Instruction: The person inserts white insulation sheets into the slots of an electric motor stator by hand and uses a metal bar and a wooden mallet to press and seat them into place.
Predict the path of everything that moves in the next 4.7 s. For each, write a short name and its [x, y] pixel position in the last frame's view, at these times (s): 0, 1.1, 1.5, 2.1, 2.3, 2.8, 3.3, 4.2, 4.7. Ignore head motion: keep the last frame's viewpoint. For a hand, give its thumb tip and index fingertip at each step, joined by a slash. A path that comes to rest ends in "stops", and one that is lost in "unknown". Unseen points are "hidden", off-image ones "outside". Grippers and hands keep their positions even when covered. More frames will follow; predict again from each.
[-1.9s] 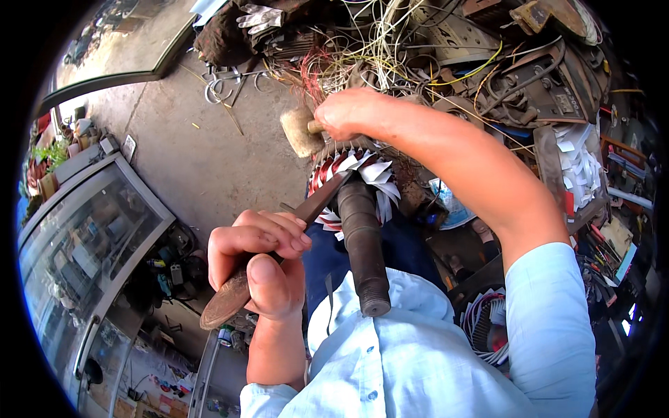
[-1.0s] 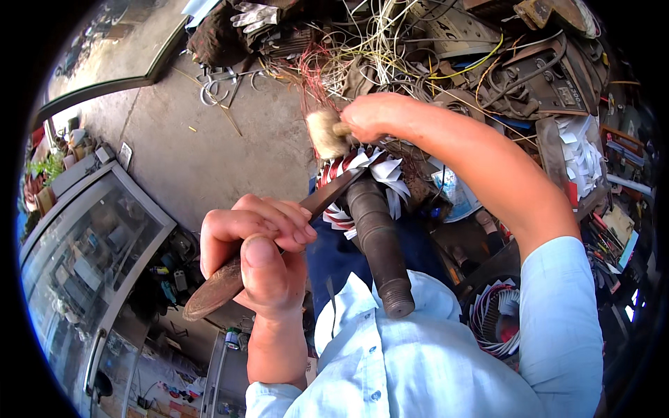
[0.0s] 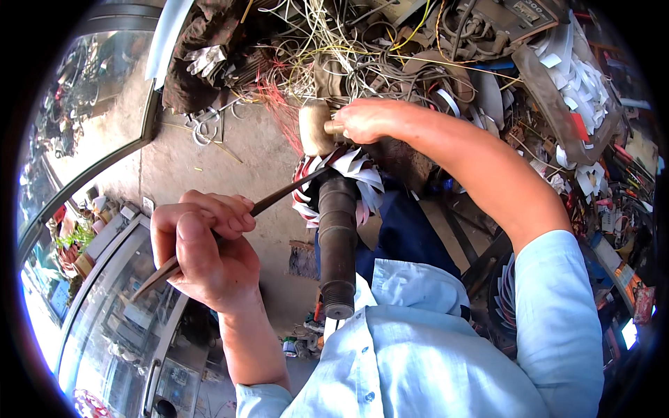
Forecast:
wooden mallet: [317, 127] [363, 108] [372, 132] [388, 131] [398, 161] [401, 217] [396, 218] [377, 233] [369, 202]
flat metal bar: [238, 217] [316, 205] [317, 181] [352, 229] [373, 282] [384, 314] [395, 311] [417, 307] [423, 303]
left hand: [185, 216]/[206, 226] [262, 198]/[269, 212] [255, 127]/[269, 161] [318, 223]/[311, 227] [369, 319]/[337, 289] [365, 345]/[348, 324] [370, 391]/[356, 348] [405, 363]/[390, 338] [411, 335]/[406, 325]
right hand: [347, 133]/[346, 128] [389, 133]/[386, 127] [397, 148]/[394, 140] [402, 161]/[404, 153] [407, 194]/[412, 179] [393, 249]/[398, 234] [390, 251]/[394, 236] [385, 270]/[396, 251] [360, 247]/[377, 228]

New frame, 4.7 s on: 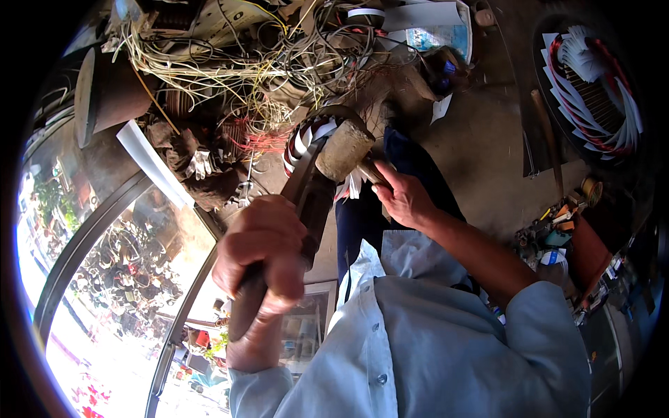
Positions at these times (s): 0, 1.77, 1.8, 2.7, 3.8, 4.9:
wooden mallet: [346, 152] [316, 108] [315, 103] [298, 111] [414, 108] [413, 142]
flat metal bar: [282, 214] [259, 160] [258, 160] [260, 132] [243, 141] [420, 178]
left hand: [302, 256]/[285, 247] [250, 162]/[252, 168] [249, 161]/[251, 168] [244, 129]/[249, 144] [213, 129]/[229, 137] [416, 205]/[415, 195]
right hand: [376, 192]/[375, 164] [343, 104]/[339, 93] [342, 101]/[338, 93] [320, 91]/[321, 91] [413, 152]/[417, 142] [417, 156]/[417, 155]

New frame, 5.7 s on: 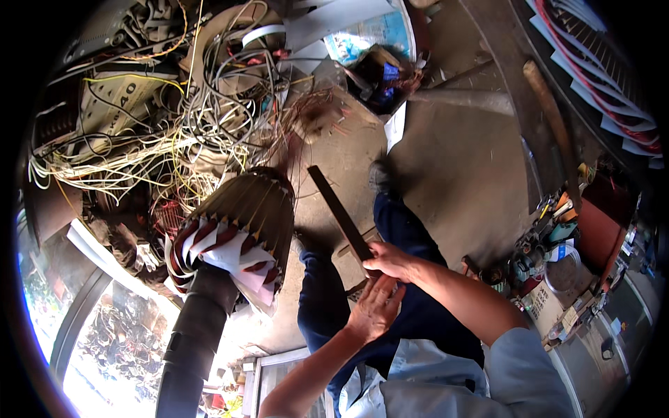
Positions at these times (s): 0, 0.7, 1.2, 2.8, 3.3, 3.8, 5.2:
flat metal bar: [345, 225] [387, 85] [367, 83] stops
small wooden stool: [358, 266] [358, 266] [358, 266] [358, 266] [374, 278] [392, 258] hidden
left hand: [395, 308]/[404, 287] [373, 372]/[368, 354] [365, 361]/[361, 357] [362, 347]/[361, 342] [379, 320]/[379, 313] [399, 265]/[399, 262] [254, 281]/[250, 273]
right hand: [363, 266]/[357, 257] [413, 141]/[417, 133] [405, 322]/[400, 315] [422, 298]/[425, 287] [404, 265]/[398, 251] [420, 227]/[410, 212] [319, 255]/[309, 255]

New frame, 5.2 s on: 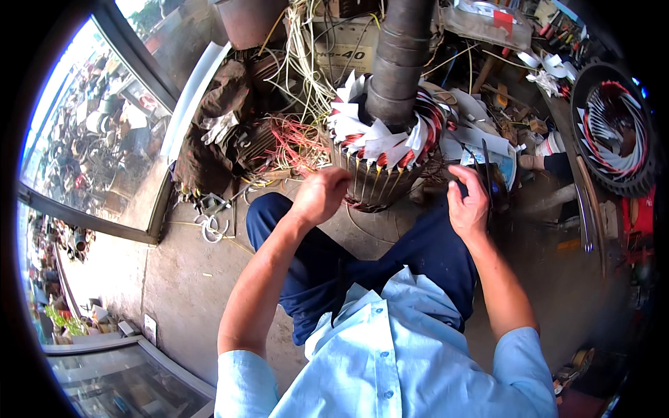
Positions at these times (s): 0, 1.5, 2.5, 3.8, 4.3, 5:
left hand: [345, 185]/[348, 178] [369, 162]/[365, 157] [370, 150]/[377, 142] [361, 158]/[353, 153] [361, 163]/[353, 161] [358, 159]/[350, 155]
right hand: [452, 183]/[452, 169] [396, 144]/[396, 142] [383, 153]/[399, 147] [390, 138]/[387, 125] [393, 137]/[394, 134] [385, 138]/[388, 133]

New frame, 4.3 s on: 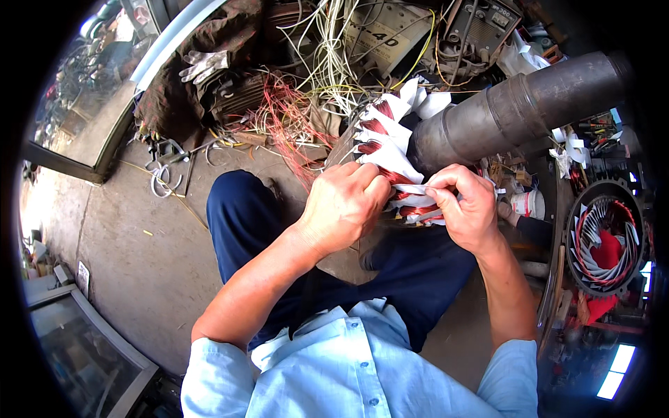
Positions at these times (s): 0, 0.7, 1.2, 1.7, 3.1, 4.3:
left hand: [380, 197]/[374, 193] [379, 190]/[375, 186] [372, 197]/[375, 192] [390, 196]/[407, 185] [383, 158]/[380, 147] [371, 168]/[368, 160]
right hand: [431, 186]/[436, 185] [425, 186]/[433, 183] [419, 191]/[425, 187] [423, 202]/[434, 196] [417, 176]/[416, 161] [421, 175]/[423, 175]

